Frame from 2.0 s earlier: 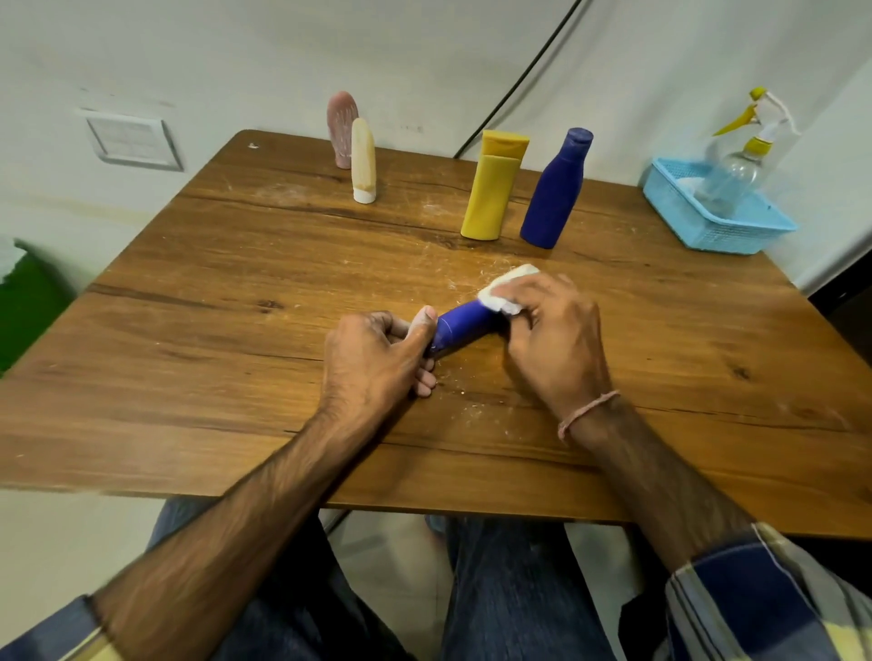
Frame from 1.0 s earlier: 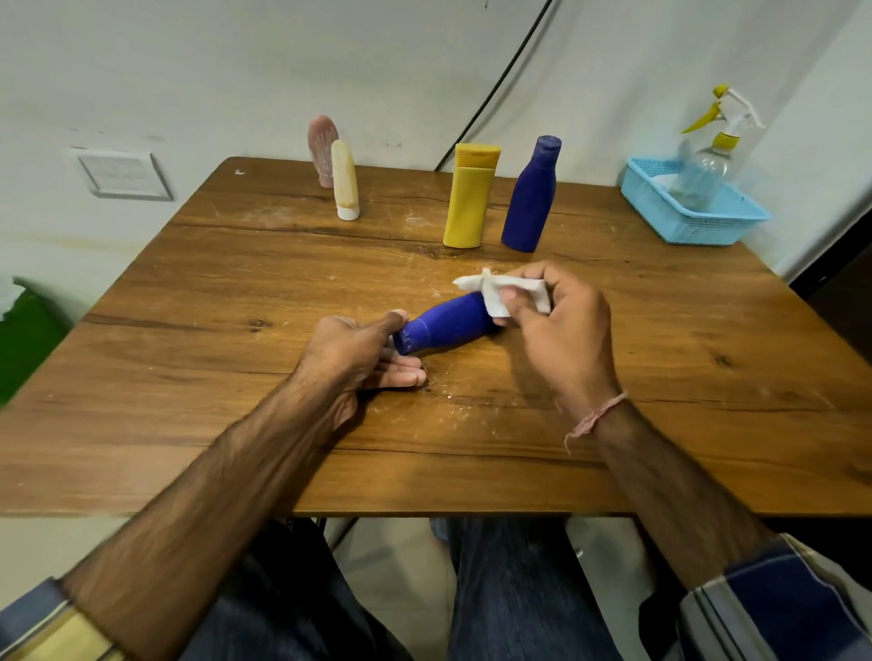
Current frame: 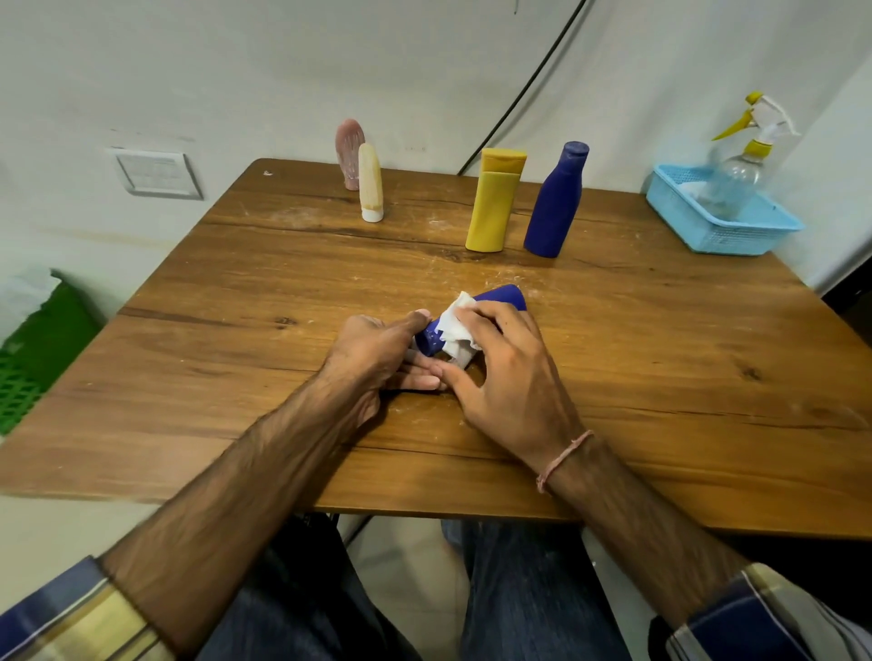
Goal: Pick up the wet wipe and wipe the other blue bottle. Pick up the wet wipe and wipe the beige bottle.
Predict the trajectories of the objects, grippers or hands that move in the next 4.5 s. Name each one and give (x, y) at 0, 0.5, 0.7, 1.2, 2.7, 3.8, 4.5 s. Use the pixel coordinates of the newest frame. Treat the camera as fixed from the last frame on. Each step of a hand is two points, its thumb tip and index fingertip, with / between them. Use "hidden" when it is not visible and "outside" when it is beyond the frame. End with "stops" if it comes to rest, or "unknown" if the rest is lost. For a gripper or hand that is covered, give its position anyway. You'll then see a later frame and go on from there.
white wet wipe: (458, 327) (499, 292) (452, 322) (587, 297) (559, 303) (521, 330) (476, 405)
slim blue bottle: (474, 313) (466, 319) (467, 309) (459, 246) (437, 220) stops
beige bottle with white cap: (371, 183) (371, 183) (371, 183) (371, 183) (371, 183) (422, 349) (454, 401)
left hand: (432, 313)/(427, 349) (433, 313)/(423, 341) (428, 309)/(424, 337) (462, 188)/(437, 190) (357, 158)/(336, 142) (417, 378)/(395, 321) (467, 425)/(457, 364)
right hand: (446, 359)/(462, 310) (514, 304)/(500, 275) (467, 341)/(452, 310) (586, 303)/(594, 281) (557, 307)/(575, 294) (510, 338)/(507, 315) (491, 404)/(468, 386)

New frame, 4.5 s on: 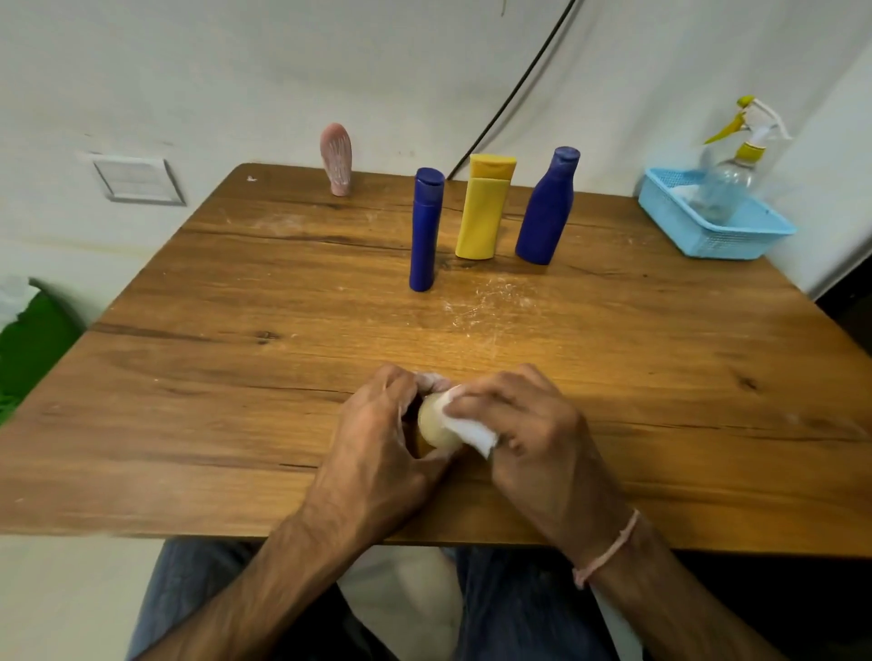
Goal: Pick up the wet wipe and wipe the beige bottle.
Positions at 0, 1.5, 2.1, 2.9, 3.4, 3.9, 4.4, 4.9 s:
white wet wipe: (467, 425) (482, 406) (431, 457) (473, 407) (441, 455) (451, 418) (506, 380) (492, 402)
beige bottle with white cap: (444, 420) (462, 416) (460, 390) (454, 407) (457, 395) (454, 398) (461, 402) (459, 404)
right hand: (483, 424)/(459, 405) (504, 408)/(468, 388) (452, 439)/(421, 433) (486, 418)/(457, 399) (476, 446)/(431, 435) (509, 405)/(466, 390) (547, 386)/(513, 366) (518, 415)/(486, 397)

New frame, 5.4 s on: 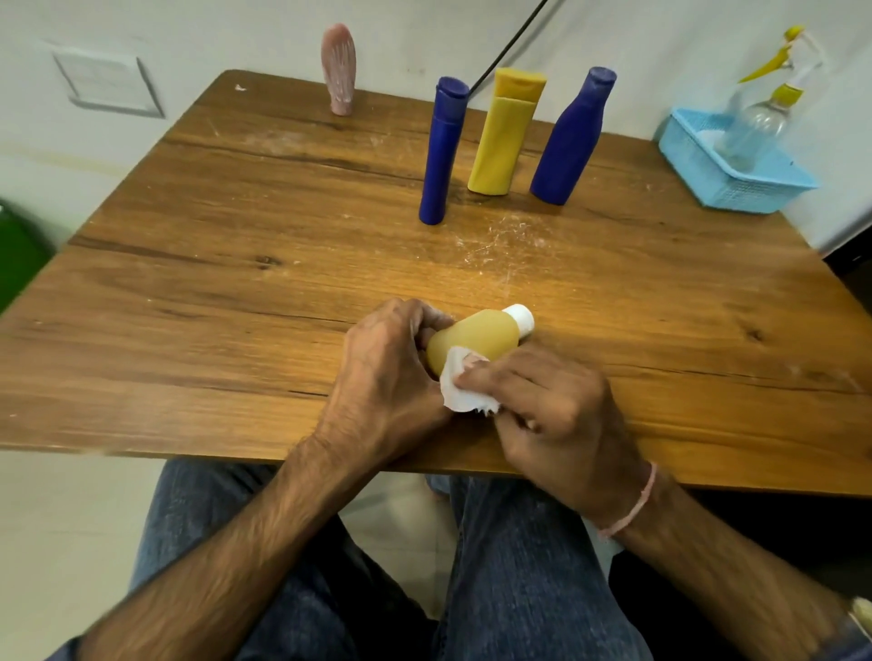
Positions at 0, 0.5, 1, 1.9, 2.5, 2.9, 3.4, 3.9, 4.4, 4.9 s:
white wet wipe: (465, 382) (455, 391) (451, 371) (464, 378) (485, 348) (485, 344) (509, 321) (488, 335) (476, 373) (482, 362)
beige bottle with white cap: (478, 337) (477, 329) (484, 325) (470, 327) (462, 351) (464, 350) (476, 343) (467, 346) (474, 331) (476, 329)
left hand: (488, 376)/(451, 327) (468, 375)/(449, 326) (469, 375)/(449, 323) (481, 372)/(449, 326) (485, 375)/(449, 331) (483, 376)/(448, 327) (480, 377)/(447, 325) (478, 372)/(445, 325) (487, 366)/(449, 326) (484, 366)/(447, 327)
right hand: (501, 386)/(469, 372) (483, 374)/(451, 357) (475, 371)/(445, 351) (480, 357)/(454, 356) (511, 337)/(486, 324) (518, 336)/(490, 321) (529, 319)/(507, 302) (501, 339)/(473, 325) (508, 375)/(473, 354) (521, 347)/(491, 326)

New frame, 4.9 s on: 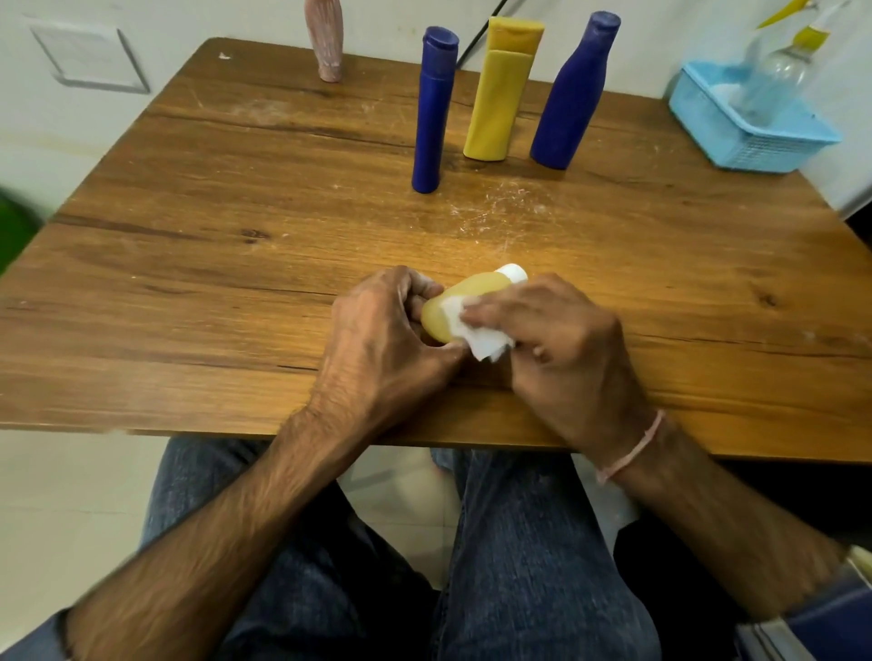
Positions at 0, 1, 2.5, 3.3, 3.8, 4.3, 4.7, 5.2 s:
white wet wipe: (477, 333) (508, 292) (479, 296) (470, 327) (506, 299) (472, 359) (496, 344) (527, 291)
left hand: (479, 337)/(440, 297) (488, 324)/(448, 304) (473, 341)/(447, 275) (492, 335)/(449, 302) (489, 342)/(448, 300) (491, 338)/(448, 304) (478, 333)/(442, 306) (484, 325)/(440, 304)
right hand: (518, 316)/(486, 295) (539, 290)/(505, 274) (521, 289)/(489, 277) (491, 309)/(468, 308) (515, 296)/(500, 285) (488, 346)/(465, 323) (498, 337)/(484, 317) (512, 293)/(518, 261)

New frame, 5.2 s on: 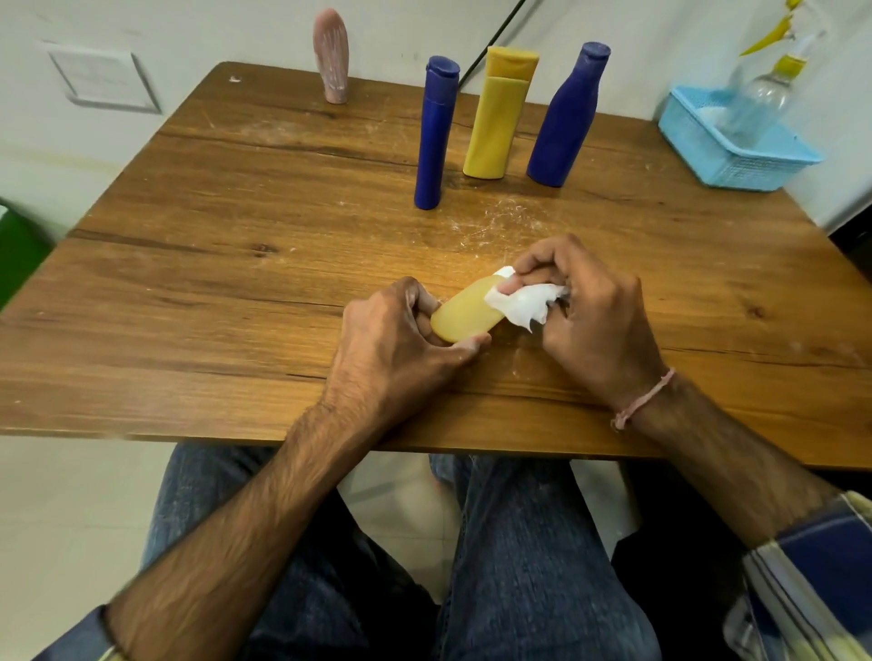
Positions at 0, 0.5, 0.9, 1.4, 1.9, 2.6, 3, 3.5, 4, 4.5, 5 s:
white wet wipe: (525, 303) (482, 353) (485, 344) (493, 324) (521, 293) (491, 313) (480, 311) (505, 285) (465, 351) (500, 316) (522, 278)
beige bottle with white cap: (473, 308) (472, 298) (473, 298) (472, 306) (473, 300) (468, 316) (465, 317) (477, 312) (470, 300) (475, 301) (487, 290)
left hand: (484, 335)/(441, 315) (489, 337)/(439, 307) (481, 338)/(438, 307) (481, 337)/(439, 312) (485, 322)/(441, 316) (482, 342)/(438, 312) (485, 335)/(438, 315) (485, 338)/(439, 308) (479, 344)/(438, 314) (486, 331)/(436, 315) (492, 311)/(442, 320)
right hand: (510, 304)/(516, 274) (478, 350)/(453, 334) (485, 345)/(464, 331) (516, 311)/(490, 292) (545, 299)/(526, 269) (513, 302)/(491, 283) (506, 299)/(481, 284) (525, 281)/(500, 264) (483, 342)/(452, 334) (518, 321)/(492, 302) (533, 283)/(514, 252)

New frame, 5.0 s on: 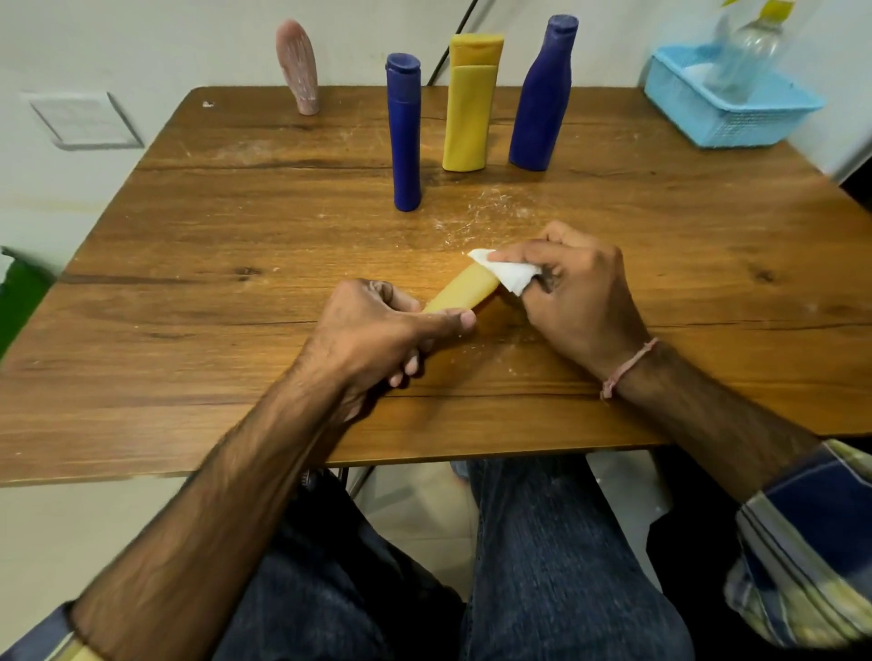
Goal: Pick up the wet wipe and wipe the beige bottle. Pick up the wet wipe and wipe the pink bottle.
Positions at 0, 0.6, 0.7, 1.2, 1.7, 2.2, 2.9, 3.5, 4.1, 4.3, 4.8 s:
white wet wipe: (507, 271) (471, 294) (466, 289) (519, 205) (478, 190) (477, 189) (469, 193) (464, 198) (460, 245) (477, 268) (502, 287)
beige bottle with white cap: (465, 290) (450, 282) (453, 276) (357, 185) (341, 138) (355, 146) stops
pink bottle: (297, 67) (297, 67) (297, 67) (297, 67) (297, 67) (297, 67) (297, 67) (277, 86) (278, 278) (371, 307) (446, 309)
left hand: (475, 310)/(428, 324) (452, 287)/(441, 305) (445, 278)/(436, 303) (330, 189)/(305, 208) (347, 135)/(327, 93) (356, 148)/(344, 107) (263, 62)/outside (268, 99)/(265, 49) (276, 316)/(228, 261) (368, 355)/(330, 291) (446, 356)/(424, 285)
right hand: (519, 275)/(496, 245) (476, 294)/(461, 250) (472, 296)/(457, 249) (511, 201)/(505, 188) (474, 191)/(464, 165) (476, 178)/(462, 169) (466, 182)/(447, 177) (462, 186)/(444, 182) (448, 243)/(444, 233) (462, 273)/(453, 252) (529, 294)/(494, 264)

